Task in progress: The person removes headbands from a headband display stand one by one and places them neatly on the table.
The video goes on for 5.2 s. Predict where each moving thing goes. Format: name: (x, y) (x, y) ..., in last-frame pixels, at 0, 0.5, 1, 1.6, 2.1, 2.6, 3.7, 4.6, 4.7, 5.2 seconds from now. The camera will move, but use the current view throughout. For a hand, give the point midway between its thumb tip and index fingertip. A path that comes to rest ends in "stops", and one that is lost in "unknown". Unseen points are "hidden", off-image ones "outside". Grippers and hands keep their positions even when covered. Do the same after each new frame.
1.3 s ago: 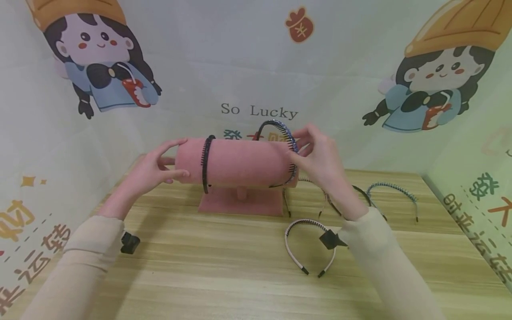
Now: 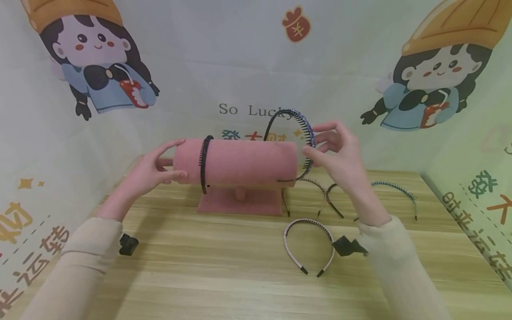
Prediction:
black toothed headband with blue beads: (291, 144) (292, 146) (298, 150) (319, 162) (334, 182) (345, 193) (364, 213) (368, 239) (368, 240) (368, 247)
right hand: (298, 141) (302, 141) (310, 142) (327, 148) (335, 159) (343, 169) (357, 185) (356, 208) (356, 209) (355, 217)

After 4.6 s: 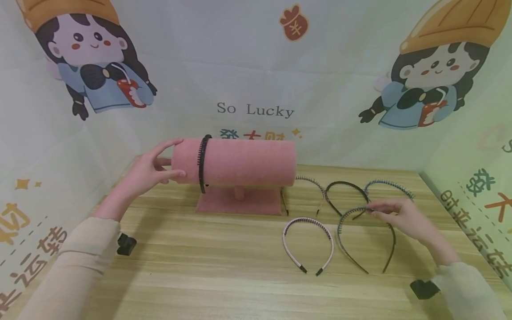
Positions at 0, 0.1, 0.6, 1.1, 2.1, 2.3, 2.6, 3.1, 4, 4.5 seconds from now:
black toothed headband with blue beads: (366, 237) (367, 239) (366, 246) (362, 246) (360, 246) (360, 246) (360, 244) (359, 243) (360, 246) (356, 251)
right hand: (354, 206) (355, 208) (354, 216) (351, 219) (349, 219) (350, 219) (351, 218) (350, 216) (351, 217) (355, 194)

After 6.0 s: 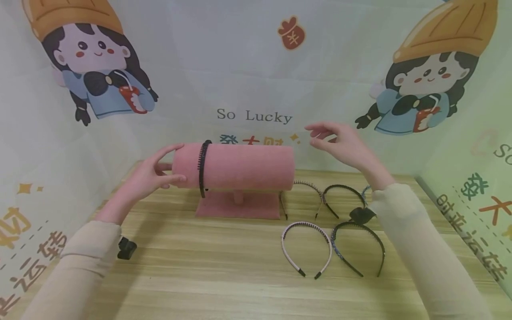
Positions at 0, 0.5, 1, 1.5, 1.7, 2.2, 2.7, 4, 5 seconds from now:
black toothed headband: (202, 166) (202, 166) (202, 166) (202, 166) (202, 166) (202, 166) (202, 166) (208, 168) (214, 162)
right hand: (299, 137) (274, 133) (257, 131) (242, 129) (240, 128) (227, 132) (211, 136) (200, 156) (208, 149)

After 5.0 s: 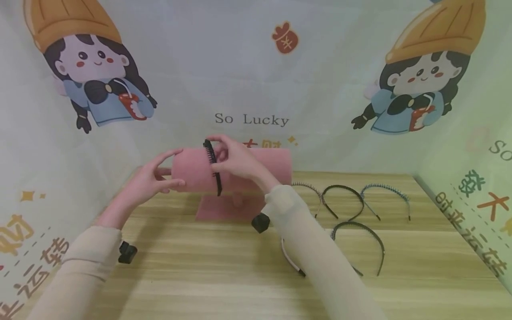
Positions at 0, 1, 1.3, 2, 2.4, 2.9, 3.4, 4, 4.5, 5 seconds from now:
black toothed headband: (213, 165) (217, 164) (227, 164) (246, 164) (251, 165) (256, 165) (264, 165) (273, 163) (279, 160) (289, 163)
right hand: (206, 153) (209, 154) (219, 155) (249, 154) (256, 159) (260, 157) (271, 157) (284, 154) (290, 152) (302, 156)

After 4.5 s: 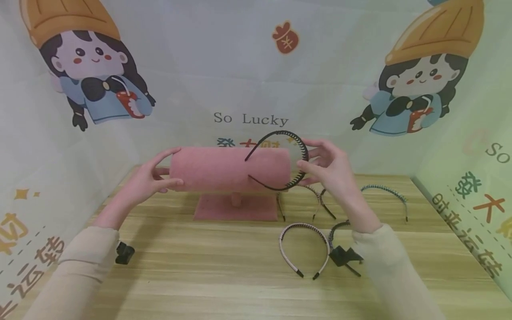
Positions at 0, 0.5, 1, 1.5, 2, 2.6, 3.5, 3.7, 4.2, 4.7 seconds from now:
black toothed headband: (278, 160) (288, 163) (300, 172) (315, 179) (324, 183) (336, 185) (372, 201) (378, 204) (396, 210) (416, 222)
right hand: (290, 152) (301, 156) (314, 162) (325, 160) (330, 160) (340, 164) (369, 174) (373, 175) (385, 177) (393, 187)

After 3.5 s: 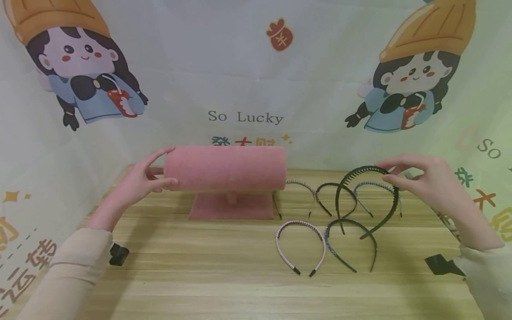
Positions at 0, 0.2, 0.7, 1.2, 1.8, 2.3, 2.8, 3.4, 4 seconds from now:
black toothed headband: (367, 198) (373, 201) (390, 207) (410, 218) (412, 228) (410, 238) (408, 245) stops
right hand: (364, 171) (368, 172) (380, 175) (387, 184) (390, 196) (387, 208) (382, 214) (378, 217) (376, 217)

